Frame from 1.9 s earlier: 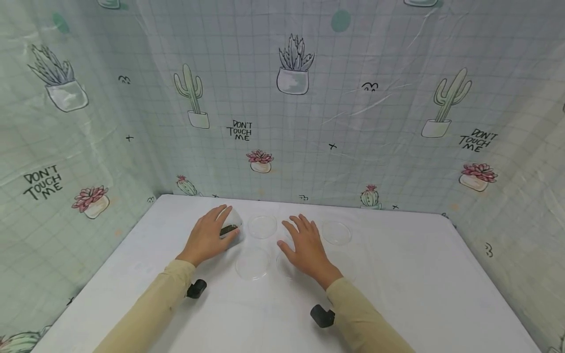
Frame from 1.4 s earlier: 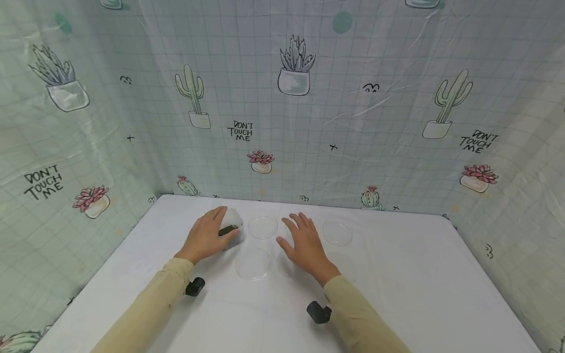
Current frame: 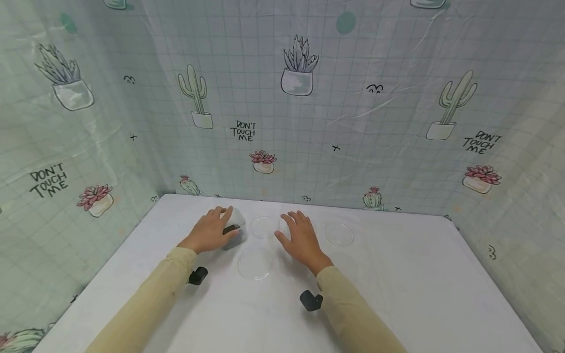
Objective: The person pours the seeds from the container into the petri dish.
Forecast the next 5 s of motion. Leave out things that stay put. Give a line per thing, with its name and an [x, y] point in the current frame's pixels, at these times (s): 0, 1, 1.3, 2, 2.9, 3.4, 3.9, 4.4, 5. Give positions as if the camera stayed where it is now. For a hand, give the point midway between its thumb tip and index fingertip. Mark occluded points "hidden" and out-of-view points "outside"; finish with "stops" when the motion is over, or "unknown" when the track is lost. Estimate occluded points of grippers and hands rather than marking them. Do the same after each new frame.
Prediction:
right hand: [277, 224] [276, 223] [276, 223] [272, 223] [268, 226] stops

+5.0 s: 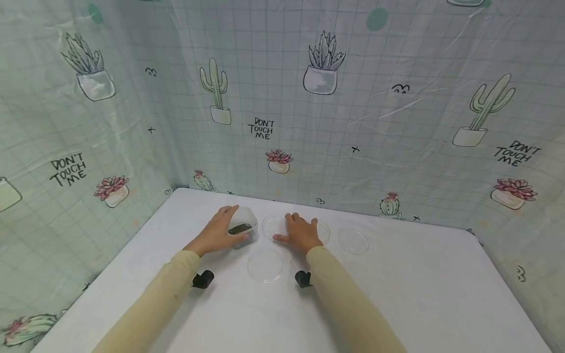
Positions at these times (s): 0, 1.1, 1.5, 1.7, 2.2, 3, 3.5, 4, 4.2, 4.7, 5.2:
clear plastic seed container: [241, 226] [242, 226] [243, 224] [245, 221] [248, 215] [254, 215] [258, 215] [259, 215] [260, 215] [263, 215] [266, 214]
left hand: [240, 221] [235, 225] [236, 224] [237, 222] [241, 216] [248, 212] [253, 211] [256, 209] [256, 209] [260, 209] [263, 209]

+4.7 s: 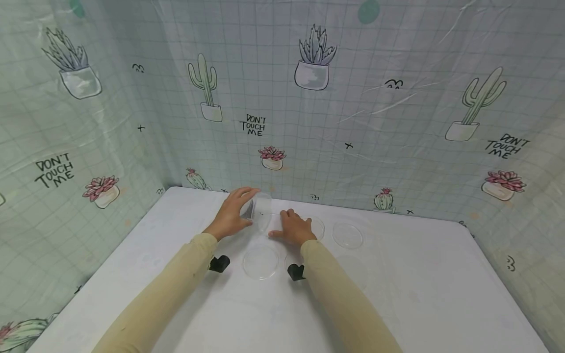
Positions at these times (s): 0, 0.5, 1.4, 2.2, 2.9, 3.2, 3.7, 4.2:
clear plastic seed container: [257, 212] [260, 211] [262, 211] [264, 209] [265, 208] stops
left hand: [254, 207] [256, 206] [260, 207] [262, 205] [264, 203] stops

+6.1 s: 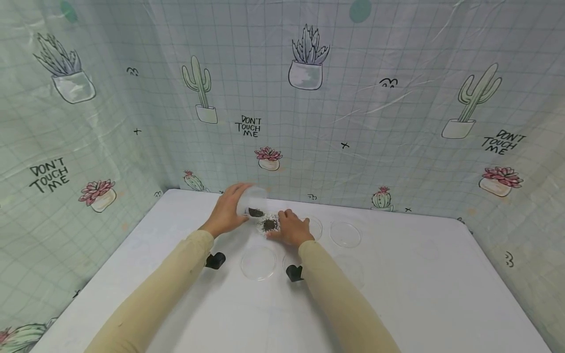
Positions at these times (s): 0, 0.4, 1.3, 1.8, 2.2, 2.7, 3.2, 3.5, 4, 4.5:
clear plastic seed container: [252, 205] [244, 206] [238, 210] [234, 212] [232, 214] stops
left hand: [248, 201] [238, 204] [230, 206] [226, 210] [223, 211] [223, 209] [229, 207] [233, 208] [240, 210] [248, 215]

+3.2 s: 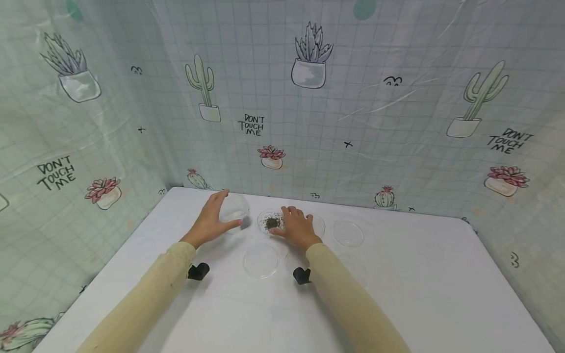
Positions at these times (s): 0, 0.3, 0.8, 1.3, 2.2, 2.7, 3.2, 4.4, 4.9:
clear petri dish lid: [261, 261] [261, 261] [261, 261] [261, 261] [261, 261] [261, 261] [261, 260] [263, 244] [265, 231]
left hand: [232, 206] [236, 206] [243, 208] [250, 213] [261, 240] [264, 256] [264, 264] [266, 240] [267, 229]
right hand: [274, 219] [275, 220] [278, 220] [280, 221] [285, 225] [283, 225] [281, 224] stops

